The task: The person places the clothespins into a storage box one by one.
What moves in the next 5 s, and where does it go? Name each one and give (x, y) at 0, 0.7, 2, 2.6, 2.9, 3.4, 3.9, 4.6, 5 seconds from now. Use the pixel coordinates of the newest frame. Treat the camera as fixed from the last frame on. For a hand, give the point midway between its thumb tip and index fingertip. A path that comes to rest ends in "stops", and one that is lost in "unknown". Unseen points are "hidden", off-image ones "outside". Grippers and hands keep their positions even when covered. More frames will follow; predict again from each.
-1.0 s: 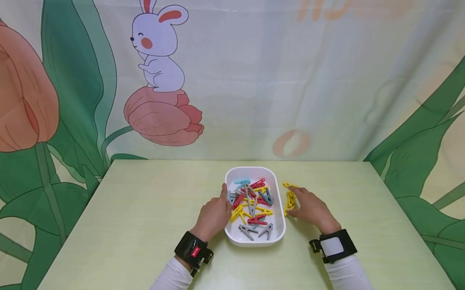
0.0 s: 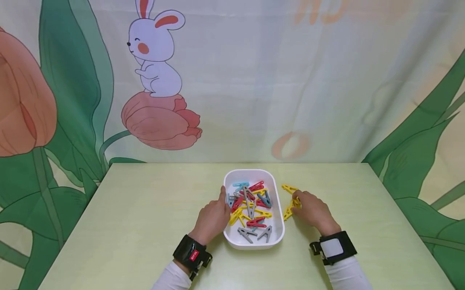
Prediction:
yellow clothespin: (296, 202) (298, 209) (306, 181) (304, 165) (293, 165) (269, 170) (256, 176) (248, 197) (248, 197)
right hand: (281, 199) (283, 202) (293, 177) (289, 162) (279, 163) (257, 168) (247, 173) (246, 174) (266, 173)

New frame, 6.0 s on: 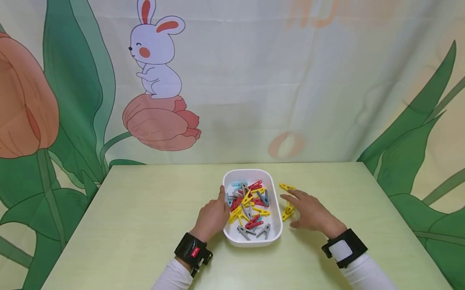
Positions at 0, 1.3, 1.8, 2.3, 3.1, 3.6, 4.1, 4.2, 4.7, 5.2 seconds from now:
yellow clothespin: (288, 209) (295, 214) (303, 198) (300, 175) (265, 168) (248, 177) (241, 186) (240, 191) (234, 204) (234, 204)
right hand: (275, 203) (285, 205) (290, 193) (286, 174) (255, 168) (241, 177) (233, 183) (231, 183) (234, 178) (257, 175)

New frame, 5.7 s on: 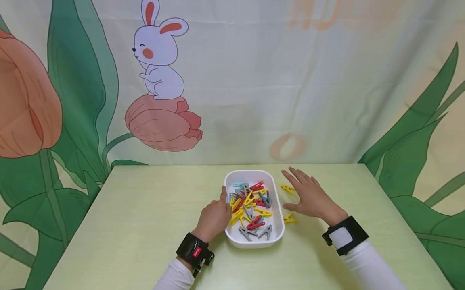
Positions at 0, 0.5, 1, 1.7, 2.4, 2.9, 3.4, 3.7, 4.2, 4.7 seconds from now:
yellow clothespin: (290, 219) (290, 219) (290, 219) (289, 219) (293, 201) (289, 179) (275, 169) (266, 169) (255, 173) (248, 207)
right hand: (272, 184) (274, 199) (273, 207) (275, 213) (281, 197) (278, 180) (264, 170) (257, 170) (248, 173) (241, 177)

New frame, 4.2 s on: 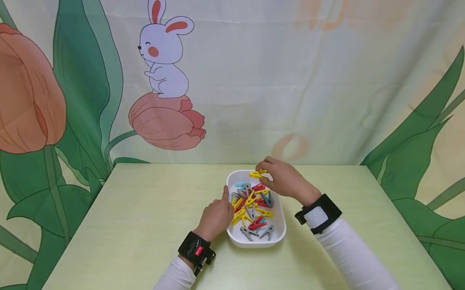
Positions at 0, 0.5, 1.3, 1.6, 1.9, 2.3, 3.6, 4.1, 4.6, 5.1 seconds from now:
yellow clothespin: (258, 173) (249, 207) (249, 207) (249, 207) (249, 207) (249, 207) hidden hidden hidden hidden
yellow clothespin: (290, 190) (290, 190) (290, 190) (290, 190) (290, 190) (290, 190) (291, 191) (294, 192) (297, 181) (289, 166)
right hand: (250, 173) (244, 177) (262, 163) (271, 161) (277, 164) (282, 175) (279, 189) (284, 188) (285, 178) (278, 166)

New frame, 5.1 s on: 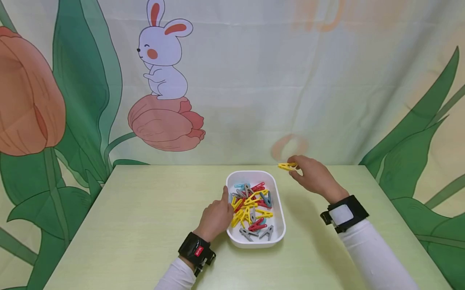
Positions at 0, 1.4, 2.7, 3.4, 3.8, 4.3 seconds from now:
yellow clothespin: (288, 166) (252, 203) stops
left hand: (224, 190) (224, 190) (223, 184) (241, 197) (240, 194) unknown
right hand: (277, 166) (246, 183) (257, 192) (259, 202) (262, 199) unknown

